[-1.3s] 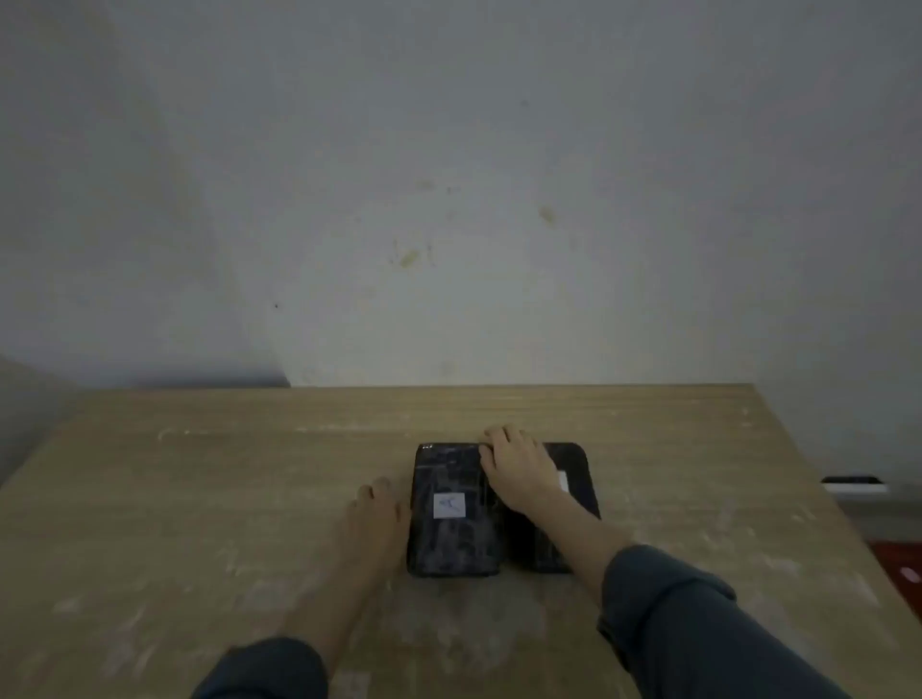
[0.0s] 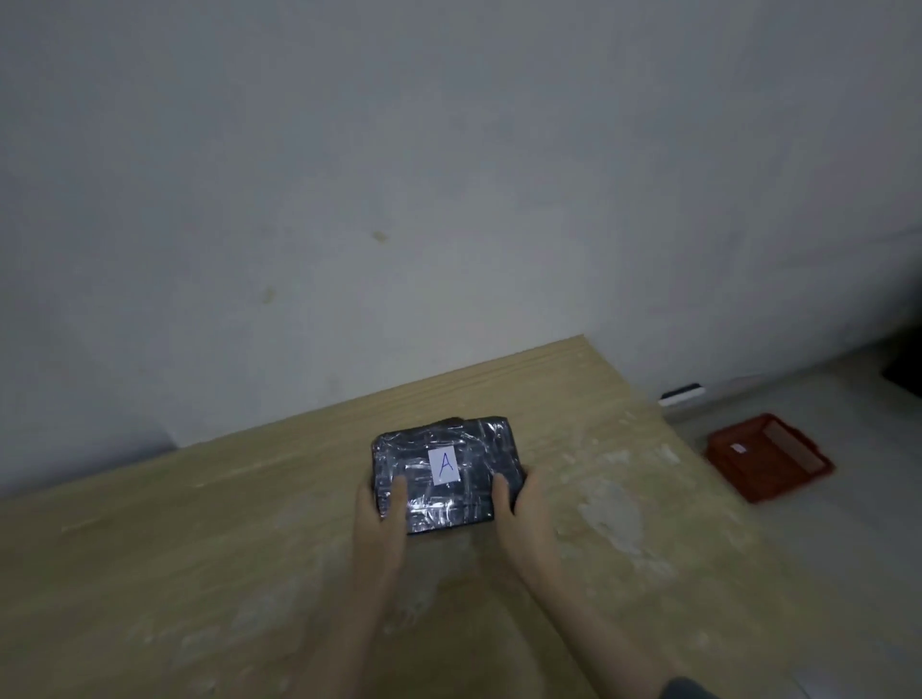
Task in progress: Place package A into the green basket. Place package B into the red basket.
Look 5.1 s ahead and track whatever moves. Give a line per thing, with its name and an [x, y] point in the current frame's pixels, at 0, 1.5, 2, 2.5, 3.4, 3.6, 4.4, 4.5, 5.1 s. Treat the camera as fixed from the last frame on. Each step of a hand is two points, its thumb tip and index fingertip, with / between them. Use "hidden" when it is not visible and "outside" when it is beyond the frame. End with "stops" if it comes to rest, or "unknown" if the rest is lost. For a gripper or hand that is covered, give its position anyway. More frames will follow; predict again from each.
black wrapped package labeled A: [447, 474] [833, 431] [720, 499] [693, 526] [701, 528] stops
left hand: [404, 474]/[396, 465] [810, 430]/[790, 440] [707, 501]/[693, 507] [680, 529]/[671, 535] [740, 403]/[720, 401] [745, 374]/[710, 372] [494, 496]/[458, 501] [466, 485]/[434, 490] [420, 437]/[405, 433]
right hand: [498, 473]/[506, 467] [863, 434]/[868, 445] [737, 496]/[743, 503] [710, 520]/[719, 524] [777, 385]/[763, 380] [777, 340]/[759, 338] [553, 417]/[547, 417] [538, 424]/[535, 424] [498, 460]/[509, 467]

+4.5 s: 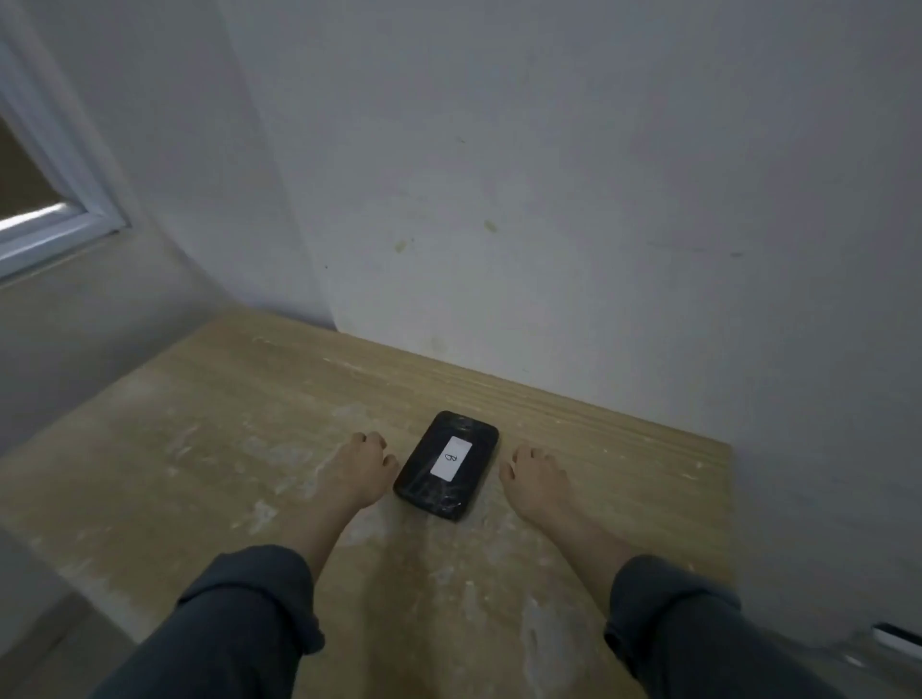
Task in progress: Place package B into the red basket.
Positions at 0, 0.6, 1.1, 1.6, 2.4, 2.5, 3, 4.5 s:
black wrapped package labeled B: [448, 464] [458, 465] [475, 463] [530, 487] outside outside outside outside
left hand: [391, 451]/[379, 440] [429, 407]/[430, 399] [430, 402]/[432, 409] [463, 450]/[474, 470] outside outside outside outside
right hand: [505, 456]/[518, 460] [471, 468]/[487, 485] [482, 466]/[489, 469] [563, 487]/[573, 496] outside outside outside outside

